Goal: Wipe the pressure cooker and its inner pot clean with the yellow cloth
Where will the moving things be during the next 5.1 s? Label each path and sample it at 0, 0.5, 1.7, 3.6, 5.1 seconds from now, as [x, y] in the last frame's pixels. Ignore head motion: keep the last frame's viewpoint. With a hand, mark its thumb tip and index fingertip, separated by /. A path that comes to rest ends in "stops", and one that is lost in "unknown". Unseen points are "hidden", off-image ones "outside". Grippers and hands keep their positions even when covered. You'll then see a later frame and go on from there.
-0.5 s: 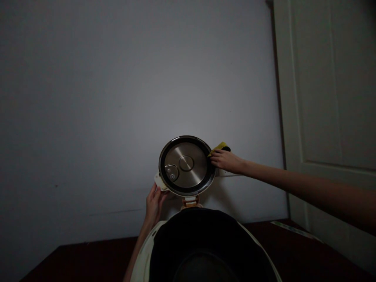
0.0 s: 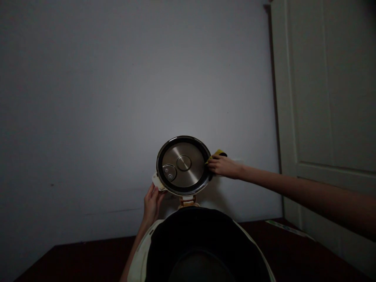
yellow and black cloth: [217, 157] [220, 154] [163, 171] hidden [191, 132]
right hand: [212, 171]/[211, 172] [210, 165]/[209, 166] [165, 165]/[160, 162] unknown

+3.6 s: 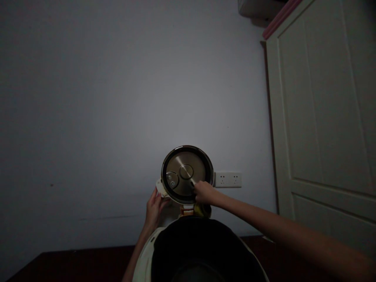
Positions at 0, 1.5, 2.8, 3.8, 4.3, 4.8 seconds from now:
yellow and black cloth: hidden [196, 143] [187, 204] [260, 275] outside outside
left hand: [162, 192]/[160, 185] [162, 192]/[160, 185] [163, 194]/[161, 186] [151, 186]/[158, 185] [156, 182]/[160, 183] [159, 179]/[163, 185]

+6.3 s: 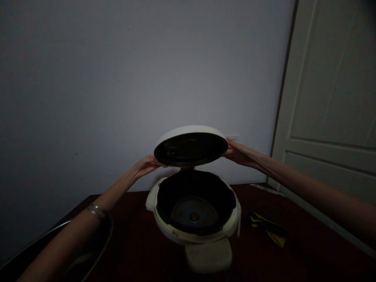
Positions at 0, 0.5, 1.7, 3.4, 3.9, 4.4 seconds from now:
hinged pressure cooker lid: [191, 145] [194, 168] [195, 193] [194, 192] [193, 196] [191, 187]
left hand: [157, 160]/[160, 157] [157, 173]/[165, 161] [155, 187]/[169, 167] [192, 165]/[189, 169] [194, 158]/[193, 164] [175, 160]/[171, 174]
right hand: [225, 139]/[216, 150] [232, 170]/[222, 165] [239, 202]/[224, 173] unknown

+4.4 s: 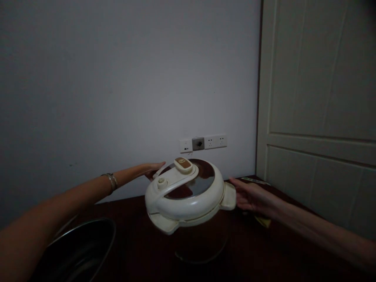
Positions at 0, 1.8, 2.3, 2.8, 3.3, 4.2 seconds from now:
yellow and black cloth: [261, 219] [247, 211] [234, 200] [228, 209] [220, 219] [202, 200]
left hand: [170, 162]/[167, 175] [156, 166]/[156, 167] [152, 178]/[154, 178] [153, 184]/[156, 181] stops
right hand: [228, 179]/[227, 191] [247, 215]/[239, 201] [230, 192]/[230, 187] unknown

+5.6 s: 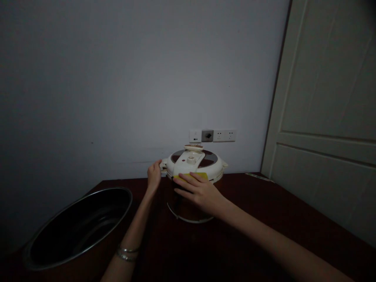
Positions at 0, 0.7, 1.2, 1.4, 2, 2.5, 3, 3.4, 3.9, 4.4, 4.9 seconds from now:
yellow and black cloth: [192, 179] [193, 188] [224, 173] [225, 174] [220, 182] [204, 190] [205, 190] [218, 192] [193, 214] [202, 208] [154, 169]
left hand: [157, 163]/[163, 161] [154, 163]/[161, 160] [158, 163]/[162, 159] [159, 162]/[164, 159] [159, 162]/[164, 160] [160, 163]/[165, 160] [160, 163]/[165, 160] [160, 163]/[165, 160] [154, 159]/[156, 153] [198, 197]/[200, 196] [154, 168]/[157, 165]
right hand: [185, 193]/[174, 190] [189, 203]/[177, 201] [224, 179]/[221, 173] [224, 180]/[219, 178] [220, 186]/[217, 179] [201, 194]/[193, 188] [203, 189]/[197, 186] [224, 196]/[214, 191] [203, 211]/[195, 204] [212, 190]/[209, 181] [227, 196]/[224, 192]

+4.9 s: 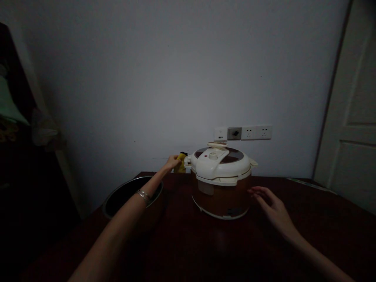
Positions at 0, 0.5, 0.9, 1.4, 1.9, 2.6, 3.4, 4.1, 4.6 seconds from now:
yellow and black cloth: [180, 162] [184, 168] [190, 167] [198, 181] [250, 210] [253, 192] [253, 198] [232, 202] [223, 200]
left hand: [180, 161]/[182, 159] [184, 171]/[187, 165] [192, 174]/[194, 166] [200, 192]/[201, 179] [238, 214]/[247, 202] [204, 161]/[209, 154] [205, 164]/[212, 161] stops
right hand: [254, 194]/[252, 190] [245, 198]/[245, 193] [245, 201]/[245, 196] [244, 202]/[244, 198] [257, 223]/[247, 198] [254, 180]/[255, 183] [256, 187]/[257, 190] [236, 210]/[229, 207] [227, 209]/[222, 205]

